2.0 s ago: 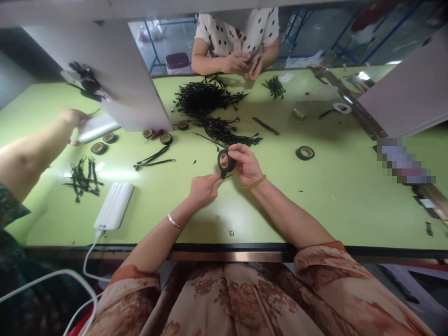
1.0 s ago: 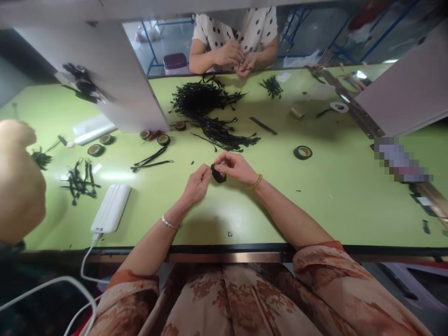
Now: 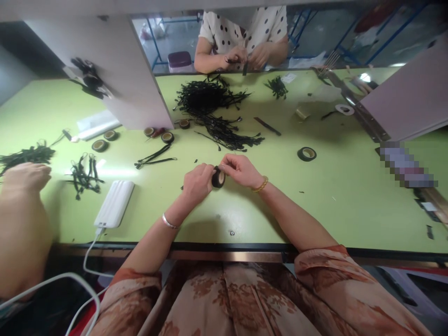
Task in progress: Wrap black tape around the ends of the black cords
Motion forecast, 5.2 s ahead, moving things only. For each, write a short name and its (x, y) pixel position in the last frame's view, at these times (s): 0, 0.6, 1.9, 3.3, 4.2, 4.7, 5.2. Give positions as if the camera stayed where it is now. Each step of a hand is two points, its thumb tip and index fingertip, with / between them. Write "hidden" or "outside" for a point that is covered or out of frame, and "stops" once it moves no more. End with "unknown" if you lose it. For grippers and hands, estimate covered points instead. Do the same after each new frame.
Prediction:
black cord: (214, 168) (214, 177) (210, 163) (210, 164) (212, 166) stops
left hand: (213, 172)/(212, 176) (222, 180)/(213, 188) (212, 165)/(206, 174) (210, 163)/(204, 175) (210, 170)/(210, 175) stops
right hand: (218, 167)/(224, 172) (214, 167)/(217, 165) (220, 178)/(219, 167) (216, 165)/(219, 161) (217, 168)/(215, 168) (217, 170)/(216, 170) (216, 169)/(220, 173)

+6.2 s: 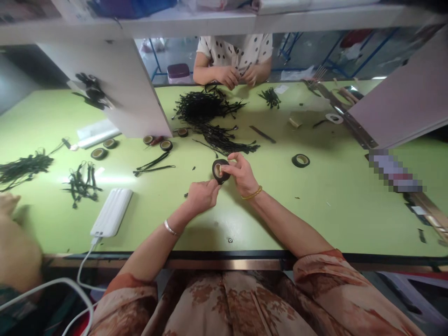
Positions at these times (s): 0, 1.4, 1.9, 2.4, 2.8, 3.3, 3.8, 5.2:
black tape roll: (221, 170) (216, 182) (216, 185) (215, 188) (213, 192) (214, 197) (217, 192) (213, 188)
black cord: (214, 184) (211, 173) (209, 175) (209, 177) (209, 181) (204, 186) (209, 181) (209, 180)
left hand: (217, 187)/(213, 190) (209, 177)/(210, 179) (209, 176)/(207, 179) (211, 177)/(207, 183) (210, 179)/(206, 186) (211, 191)/(203, 190) (209, 180)/(205, 186) (209, 179)/(207, 186)
right hand: (220, 166)/(230, 160) (214, 176)/(209, 173) (210, 179)/(207, 177) (209, 180)/(211, 183) (205, 184)/(208, 186) (203, 191)/(208, 195) (207, 184)/(209, 188) (208, 182)/(210, 186)

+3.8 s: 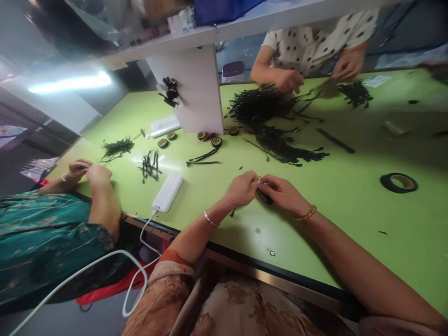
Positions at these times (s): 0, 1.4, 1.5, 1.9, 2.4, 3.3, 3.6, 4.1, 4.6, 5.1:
black tape roll: (264, 196) (263, 190) hidden hidden hidden (258, 179) (261, 179) (264, 178) (267, 177) (270, 176)
black cord: (258, 182) (265, 181) (267, 180) (257, 195) (258, 201) (265, 194) (267, 192) (261, 175) (263, 172) (259, 175)
left hand: (257, 181)/(253, 186) (260, 180)/(256, 187) (260, 180)/(258, 185) (261, 176)/(255, 179) (262, 178)/(253, 184) (258, 176)/(259, 188) (256, 164)/(250, 172) (257, 167)/(250, 173) (254, 163)/(255, 167) (260, 173)/(256, 180)
right hand: (256, 185)/(255, 189) (257, 183)/(258, 188) (259, 183)/(258, 187) (259, 179)/(259, 185) (259, 181)/(258, 188) (258, 175)/(255, 180) (258, 178)/(257, 169) (258, 179)/(262, 185) (261, 176)/(265, 182) (255, 181)/(257, 187)

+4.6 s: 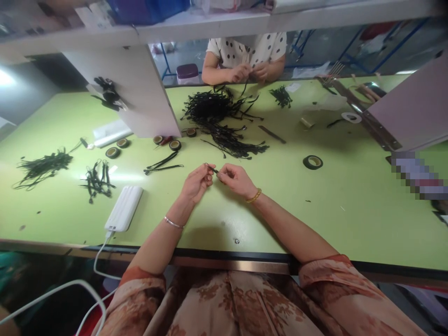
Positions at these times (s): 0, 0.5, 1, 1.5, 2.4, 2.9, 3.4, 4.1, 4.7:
black cord: (215, 172) (215, 174) (164, 160) stops
black cord: hidden (212, 144) (212, 144) (206, 152) (210, 158) (208, 160) (216, 162) (222, 166) (222, 165)
left hand: (209, 164)/(212, 168) (218, 172)/(215, 179) (178, 159)/(177, 158) (198, 167)/(198, 163) (216, 173)/(214, 172) (210, 170)/(205, 172) (211, 172)/(208, 171) (218, 175)/(213, 174) (215, 174)/(209, 172)
right hand: (217, 175)/(222, 179) (215, 180)/(218, 185) (229, 163)/(227, 166) (226, 154)/(225, 154) (213, 174)/(218, 178) (219, 179)/(226, 179) (218, 177)/(220, 180) (217, 173)/(226, 182) (216, 176)/(219, 167)

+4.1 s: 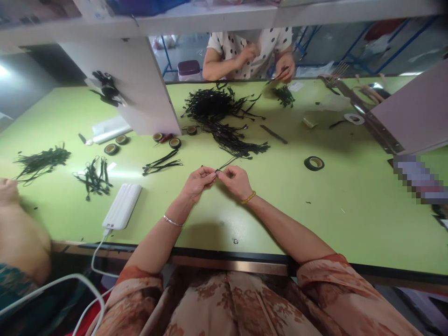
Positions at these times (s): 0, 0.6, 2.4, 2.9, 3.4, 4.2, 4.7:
black tape roll: (220, 175) (218, 170) (222, 167) (222, 176) (221, 178) (229, 168) (229, 173)
black cord: (223, 166) (222, 165) (213, 172) (212, 177) (214, 173) (219, 178) (214, 176)
left hand: (218, 175)/(213, 174) (215, 174)/(208, 171) (216, 181)/(215, 180) (212, 171)/(207, 175) (215, 176)/(212, 179) (218, 181)/(214, 188) (216, 170)/(212, 179)
right hand: (217, 173)/(226, 182) (216, 176)/(219, 167) (224, 170)/(233, 162) (228, 185)/(223, 176) (236, 153)/(225, 165) (235, 165)/(237, 157) (233, 186)/(232, 173)

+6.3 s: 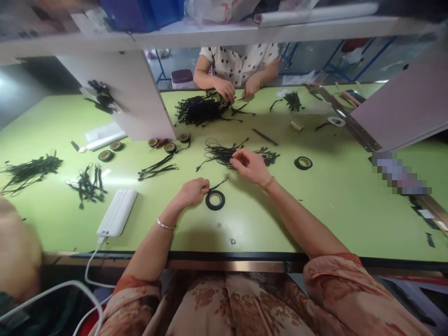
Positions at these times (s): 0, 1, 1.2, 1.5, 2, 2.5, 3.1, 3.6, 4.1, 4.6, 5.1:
black tape roll: (215, 200) (227, 182) (230, 179) (230, 180) (228, 177) (234, 176) (226, 182) (231, 183) (228, 181) (225, 185) (230, 183)
black cord: (216, 186) (230, 192) (229, 189) (230, 191) (227, 188) (221, 181) (221, 177) (224, 179) (223, 178) (224, 175) (229, 191)
left hand: (206, 189)/(206, 193) (220, 192)/(220, 197) (219, 190)/(220, 194) (221, 189)/(219, 192) (221, 190)/(219, 192) (218, 183)/(218, 188) (218, 174)/(214, 184) (219, 185)/(218, 188) (220, 182)/(217, 187) (217, 181)/(215, 188) (227, 193)/(220, 196)
right hand: (229, 163)/(231, 160) (250, 164)/(228, 169) (259, 179)/(232, 171) (229, 178)/(241, 177) (228, 180)/(236, 170) (238, 182)/(244, 170) (228, 190)/(225, 180) (225, 186)/(231, 183) (224, 185)/(232, 185) (237, 172)/(229, 174) (245, 173)/(229, 175)

